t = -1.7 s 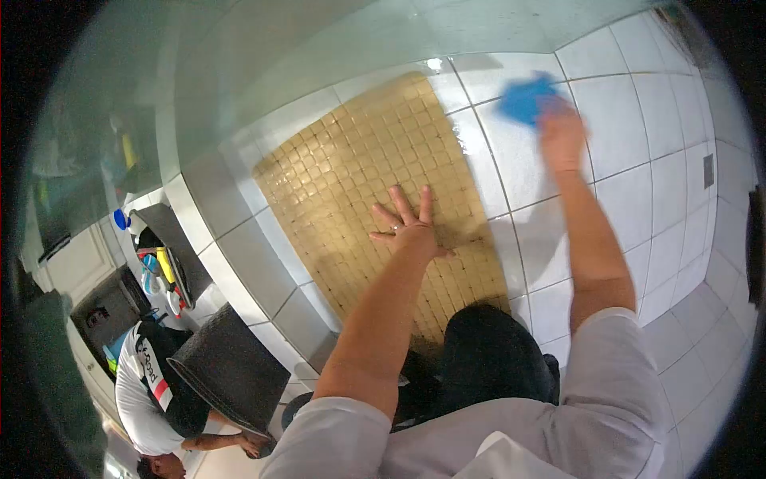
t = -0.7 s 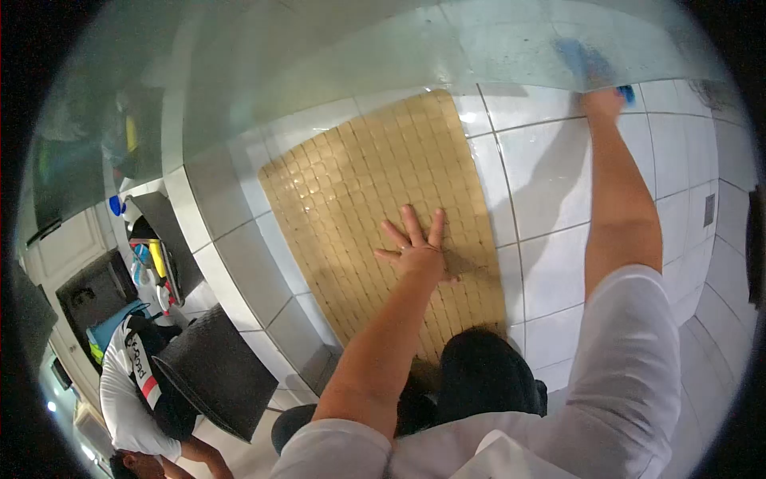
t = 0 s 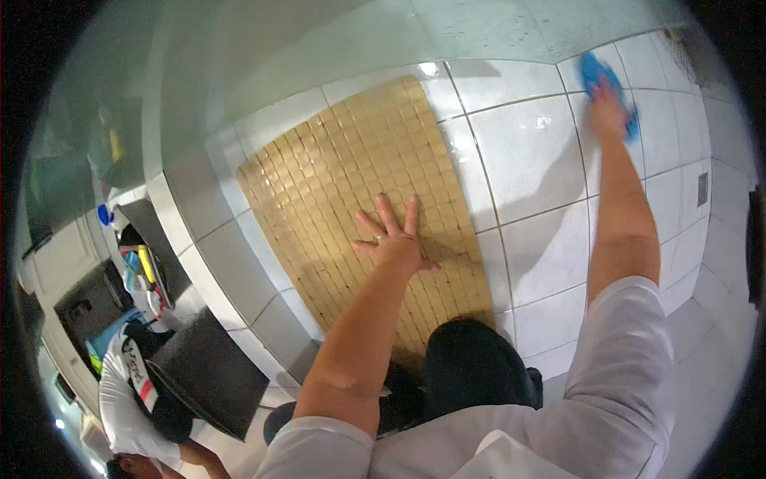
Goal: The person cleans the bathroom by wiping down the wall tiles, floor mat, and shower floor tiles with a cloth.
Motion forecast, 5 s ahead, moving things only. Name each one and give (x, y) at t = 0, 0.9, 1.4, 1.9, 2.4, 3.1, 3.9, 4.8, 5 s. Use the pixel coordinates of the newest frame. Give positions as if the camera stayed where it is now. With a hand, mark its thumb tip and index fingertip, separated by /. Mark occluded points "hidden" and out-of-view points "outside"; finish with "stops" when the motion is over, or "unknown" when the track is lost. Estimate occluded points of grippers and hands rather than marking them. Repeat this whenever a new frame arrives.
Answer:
blue cleaning cloth: (606, 86) (480, 124) (518, 159) (622, 241) (568, 243) (645, 292) (571, 272) (524, 380) (537, 384)
right hand: (592, 87)/(597, 74) (487, 150)/(468, 127) (523, 191)/(516, 167) (628, 251)/(637, 242) (549, 274)/(554, 250) (651, 297)/(653, 281) (551, 292)/(573, 277) (519, 373)/(531, 379) (537, 369)/(538, 378)

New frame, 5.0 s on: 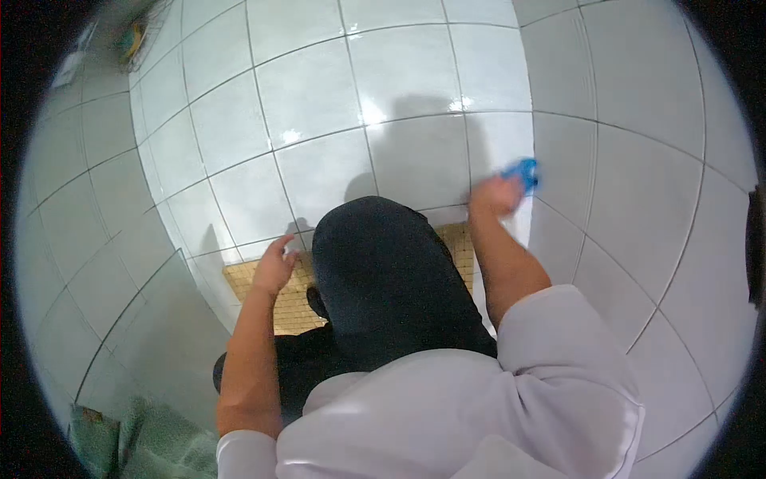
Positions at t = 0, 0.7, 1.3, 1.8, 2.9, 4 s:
blue cleaning cloth: (521, 176) (446, 20) (280, 150) (455, 72) (430, 159) hidden
left hand: (295, 248)/(290, 233) (297, 261)/(290, 246) (304, 262)/(298, 246) (300, 268)/(296, 255) (297, 241)/(294, 229) unknown
right hand: (496, 173)/(513, 172) (432, 40)/(437, 22) (307, 161)/(288, 160) (474, 69)/(470, 57) (429, 153)/(434, 133) unknown

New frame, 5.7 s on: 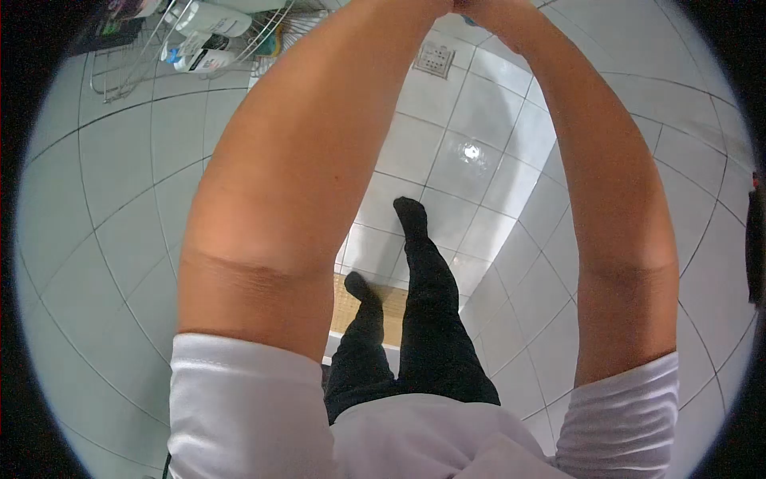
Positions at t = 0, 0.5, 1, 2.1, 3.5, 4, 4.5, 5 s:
blue cleaning cloth: hidden hidden hidden (298, 236) (273, 244) (272, 146) (337, 114) (248, 130)

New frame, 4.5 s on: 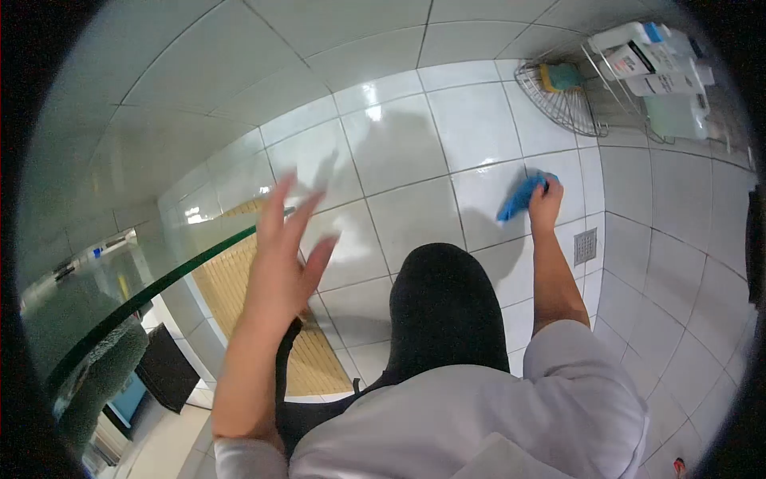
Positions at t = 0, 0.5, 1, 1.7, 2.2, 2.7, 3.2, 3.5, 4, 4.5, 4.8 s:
blue cleaning cloth: (524, 195) (467, 82) (510, 84) (587, 194) (576, 165) (578, 148) (585, 185) (455, 153) (578, 207) (419, 210) (540, 190)
right hand: (537, 185)/(542, 175) (438, 112)/(449, 86) (508, 109)/(522, 95) (573, 206)/(583, 202) (567, 171)/(577, 160) (563, 152)/(571, 144) (573, 196)/(581, 182) (429, 195)/(426, 169) (560, 206)/(566, 192) (433, 242)/(423, 225) (523, 212)/(531, 193)

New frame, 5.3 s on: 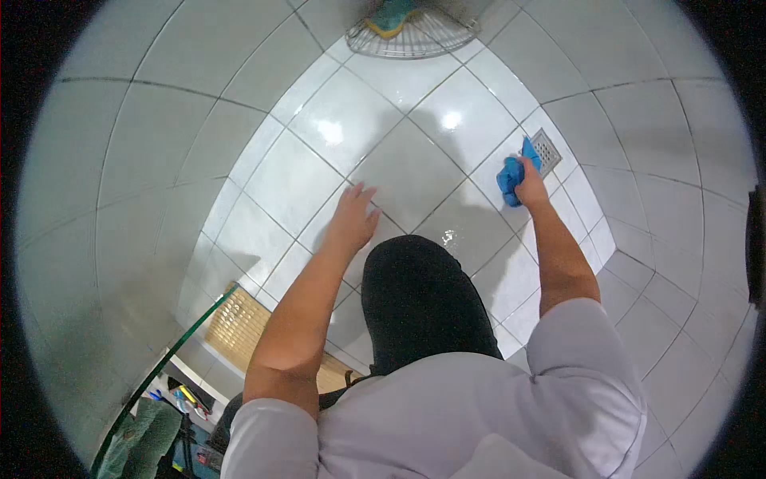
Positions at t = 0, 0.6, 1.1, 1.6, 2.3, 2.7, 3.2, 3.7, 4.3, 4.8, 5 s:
blue cleaning cloth: (515, 174) (604, 178) (637, 163) (654, 171) hidden hidden hidden (625, 140) (432, 145) (342, 207) (388, 128)
left hand: (379, 212)/(374, 186) (601, 169)/(610, 152) (665, 163)/(645, 149) (683, 173)/(682, 160) (684, 154)/(680, 148) (680, 154)/(675, 146) (669, 134)/(661, 125) (631, 148)/(627, 119) (428, 149)/(413, 138) (344, 247)/(333, 231) (355, 245)/(346, 220)
right hand: (521, 178)/(519, 157) (613, 178)/(614, 159) (663, 155)/(649, 138) (657, 172)/(642, 145) (621, 140)/(626, 123) (633, 127)/(658, 116) (622, 111)/(643, 98) (613, 149)/(629, 120) (437, 156)/(444, 127) (355, 243)/(333, 231) (381, 164)/(374, 145)

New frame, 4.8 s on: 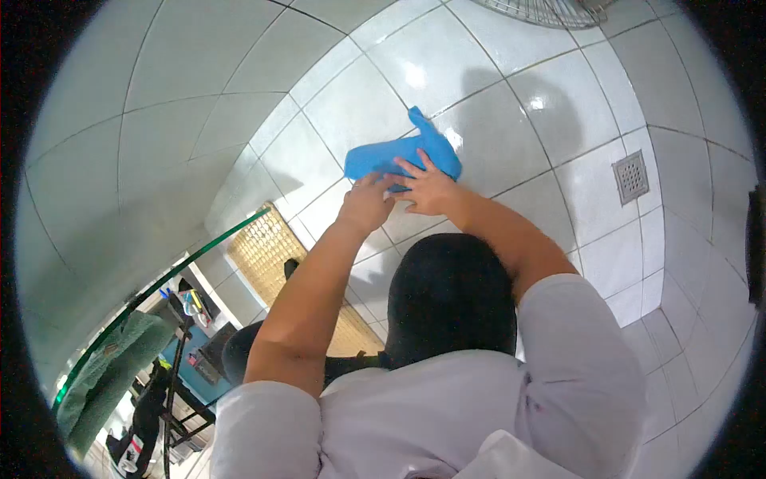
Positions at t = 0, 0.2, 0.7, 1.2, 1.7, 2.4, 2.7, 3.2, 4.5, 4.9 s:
blue cleaning cloth: (406, 154) (480, 85) (460, 145) (522, 102) (429, 213) (596, 312) (517, 351) (602, 346) (635, 327) (656, 211)
left hand: (396, 200)/(389, 178) (409, 201)/(406, 170) (411, 194)/(407, 160) (397, 160)/(390, 135) (343, 208)/(339, 189) (417, 158)/(423, 137) (448, 165)/(455, 145) (493, 170)/(497, 150) (618, 273)/(625, 251) (609, 254)/(616, 226)
right hand: (410, 198)/(388, 178) (463, 121)/(460, 99) (443, 163)/(438, 136) (480, 113)/(480, 89) (445, 258)/(429, 250) (598, 328)/(603, 322) (531, 350)/(530, 353) (600, 317)/(599, 324) (619, 317)/(633, 321) (649, 214)/(665, 214)

